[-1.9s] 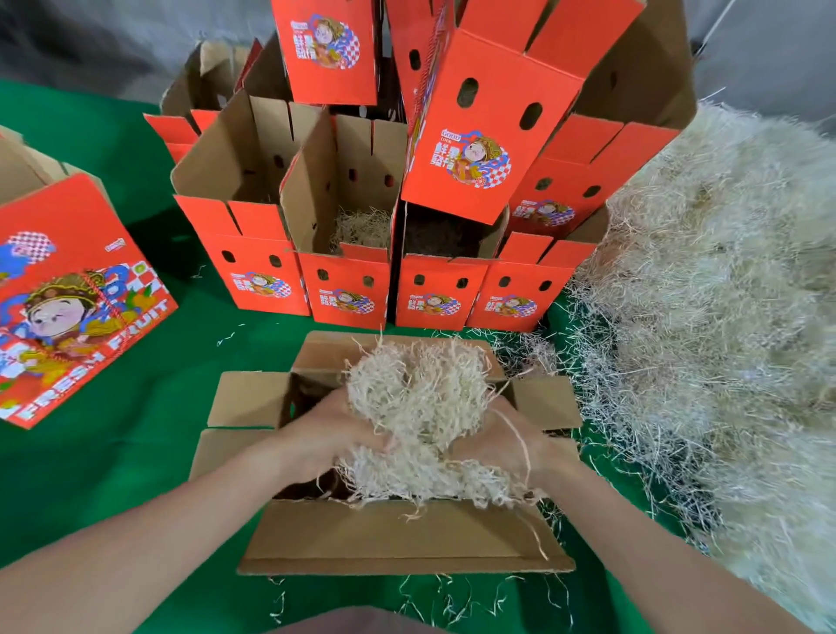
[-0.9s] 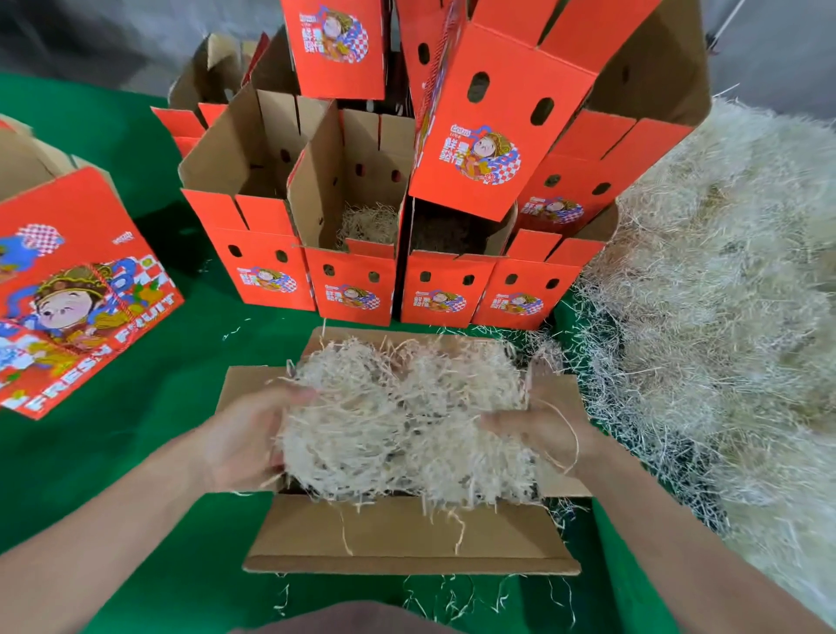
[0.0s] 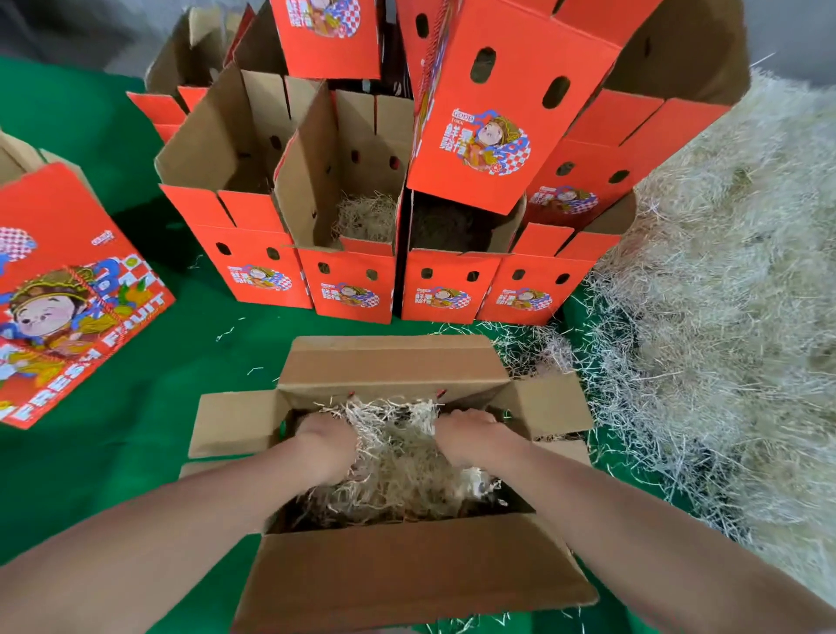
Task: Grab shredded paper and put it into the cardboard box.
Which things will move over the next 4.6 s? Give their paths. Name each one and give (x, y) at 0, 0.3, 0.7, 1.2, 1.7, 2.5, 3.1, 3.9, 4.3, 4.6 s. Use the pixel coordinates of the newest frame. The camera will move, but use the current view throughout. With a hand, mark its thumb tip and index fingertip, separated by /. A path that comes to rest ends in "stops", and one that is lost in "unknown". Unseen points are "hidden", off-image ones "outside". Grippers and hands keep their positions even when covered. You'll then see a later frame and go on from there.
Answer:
left hand: (329, 445)/(333, 440) (322, 450)/(319, 443) (344, 468)/(352, 472) (342, 484)/(339, 481) (381, 498)/(396, 488) (346, 442)/(349, 457) (309, 500)/(305, 495) (354, 482)/(361, 503) (371, 512)/(372, 514) (374, 449)/(392, 447)
right hand: (461, 443)/(451, 436) (459, 439)/(457, 435) (445, 462)/(447, 469) (449, 502)/(448, 491) (458, 458)/(435, 447) (441, 436)/(434, 451) (426, 465)/(386, 459) (448, 437)/(418, 436) (460, 514)/(465, 510) (440, 472)/(430, 477)

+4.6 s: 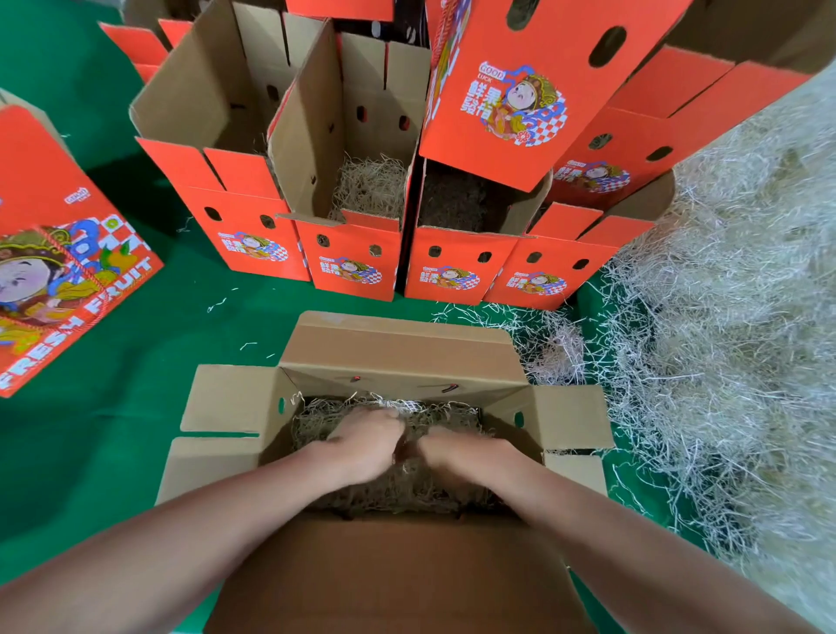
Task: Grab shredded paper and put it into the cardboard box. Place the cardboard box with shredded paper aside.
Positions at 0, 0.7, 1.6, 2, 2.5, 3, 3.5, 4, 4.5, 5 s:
red cardboard fruit box: (397, 463) (397, 463) (350, 426) (322, 413) (314, 396) outside outside outside (380, 13) (380, 13)
bunch of shredded paper: (396, 455) (390, 452) (351, 412) (318, 404) (294, 371) outside outside (378, 32) (370, 62) (370, 62)
red cardboard fruit box: (55, 248) (55, 248) (55, 248) (55, 248) (55, 248) (55, 248) (55, 248) (55, 248) (48, 259) (78, 259)
left hand: (371, 437)/(390, 434) (344, 458)/(353, 446) (247, 403)/(256, 414) (210, 425)/(195, 412) (216, 437)/(223, 416) unknown
right hand: (438, 463)/(428, 466) (424, 476)/(417, 467) (443, 380)/(438, 366) (408, 384)/(416, 372) (405, 316)/(368, 273) outside (337, 128)/outside outside outside outside

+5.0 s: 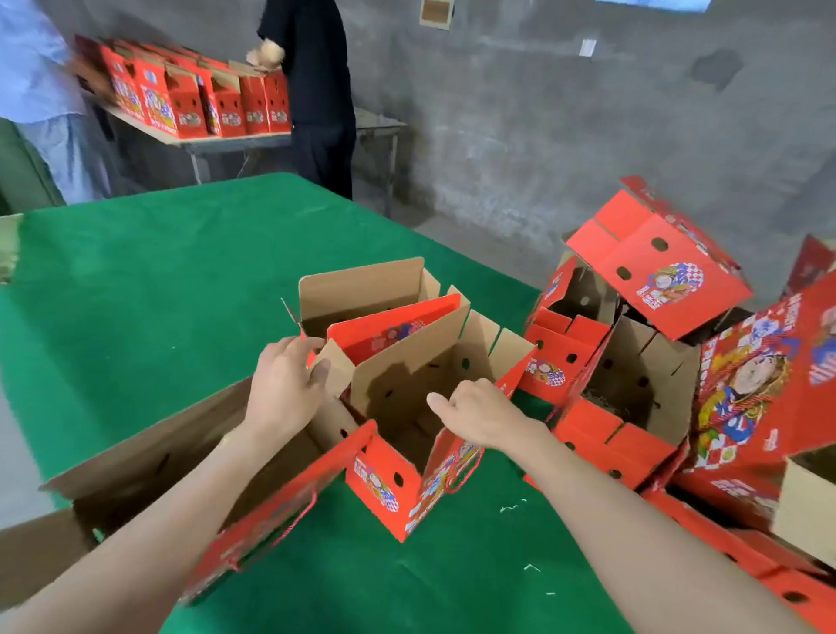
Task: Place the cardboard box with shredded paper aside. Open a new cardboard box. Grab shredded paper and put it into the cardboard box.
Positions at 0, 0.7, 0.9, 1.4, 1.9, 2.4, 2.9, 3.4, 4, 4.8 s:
red cardboard fruit box: (425, 418) (511, 474) (544, 528) outside outside outside stops
left hand: (318, 365)/(316, 345) (404, 397)/(408, 360) (533, 465)/(559, 424) outside outside outside unknown
right hand: (432, 394)/(471, 425) (595, 463)/(584, 410) (650, 512)/(612, 468) outside outside outside outside outside outside outside

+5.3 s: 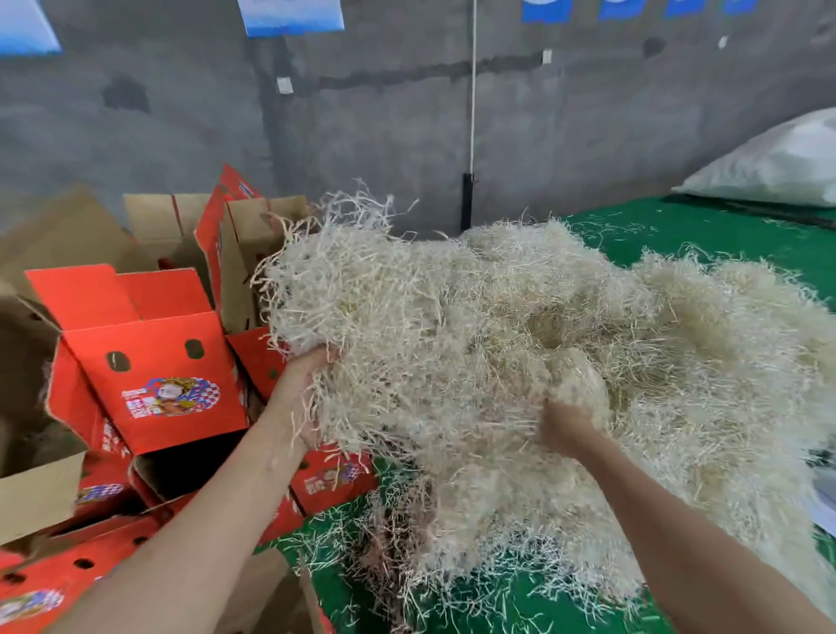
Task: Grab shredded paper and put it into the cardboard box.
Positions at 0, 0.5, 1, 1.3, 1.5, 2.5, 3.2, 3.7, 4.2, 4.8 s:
bunch of shredded paper: (359, 320) (390, 310) (405, 348) (364, 339) (276, 388) outside outside outside outside outside
left hand: (341, 351)/(353, 349) (372, 351)/(398, 351) (353, 370)/(348, 357) (340, 391)/(321, 349) (284, 482)/(255, 415) outside outside outside outside outside
right hand: (546, 421)/(545, 424) (427, 444)/(428, 422) (547, 397)/(543, 393) (442, 330)/(433, 312) (320, 380)/(314, 375) outside (272, 585)/(265, 566) outside/(149, 579) (241, 619)/(280, 550) outside

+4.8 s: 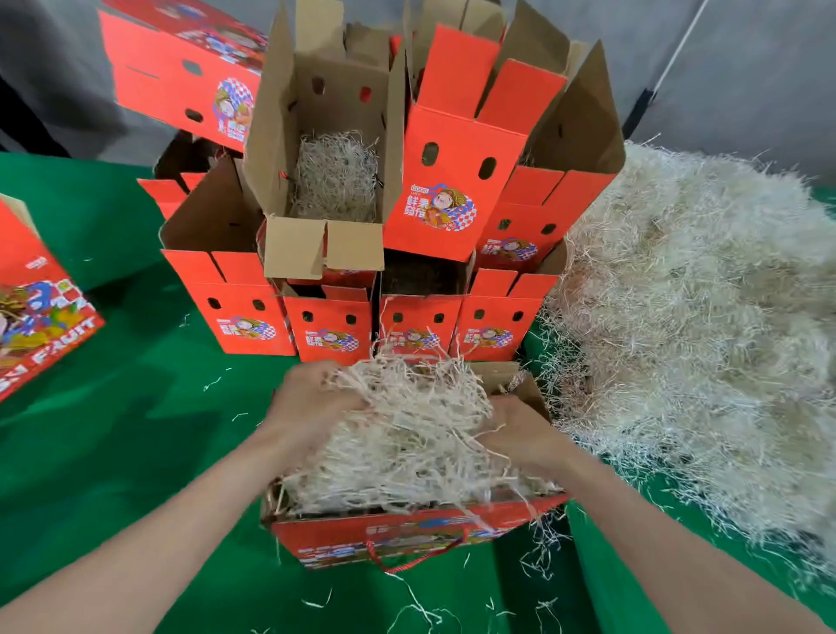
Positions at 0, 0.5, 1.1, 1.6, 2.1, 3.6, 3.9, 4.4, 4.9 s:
bunch of shredded paper: (408, 438) (416, 422) (415, 433) (417, 427) (421, 432) (410, 484) (419, 478) (414, 486) (407, 492)
left hand: (370, 403)/(363, 375) (367, 368)/(367, 389) (332, 411)/(331, 376) (374, 433)/(385, 414) (375, 439)/(380, 447) (372, 483)/(439, 475) (386, 506)/(396, 509) (397, 456)/(390, 454) (365, 483)/(359, 484)
right hand: (467, 438)/(451, 418) (431, 434)/(446, 387) (502, 430)/(504, 440) (479, 412)/(465, 373) (488, 450)/(479, 395) (457, 453)/(465, 456) (441, 461)/(430, 423) (474, 459)/(472, 458) (457, 477)/(441, 478)

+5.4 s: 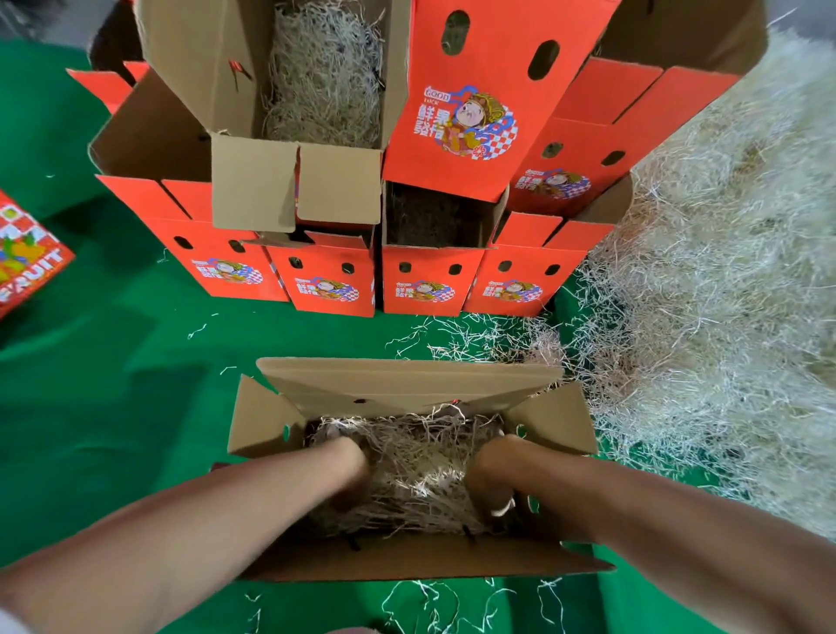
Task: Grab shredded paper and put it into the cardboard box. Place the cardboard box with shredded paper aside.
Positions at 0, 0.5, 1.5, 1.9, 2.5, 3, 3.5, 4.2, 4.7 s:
red cardboard fruit box: (415, 473) (415, 473) (415, 473) (415, 473) (394, 487) (304, 455) (163, 410) outside outside
bunch of shredded paper: (411, 475) (402, 478) (403, 481) (404, 476) (406, 491) (325, 460) (180, 432) outside outside
right hand: (490, 504)/(497, 496) (476, 495)/(436, 464) (473, 479)/(450, 466) (466, 474)/(456, 476) (452, 359)/(451, 347) (387, 400)/(380, 339) (275, 362)/(270, 326) outside/(3, 164) outside

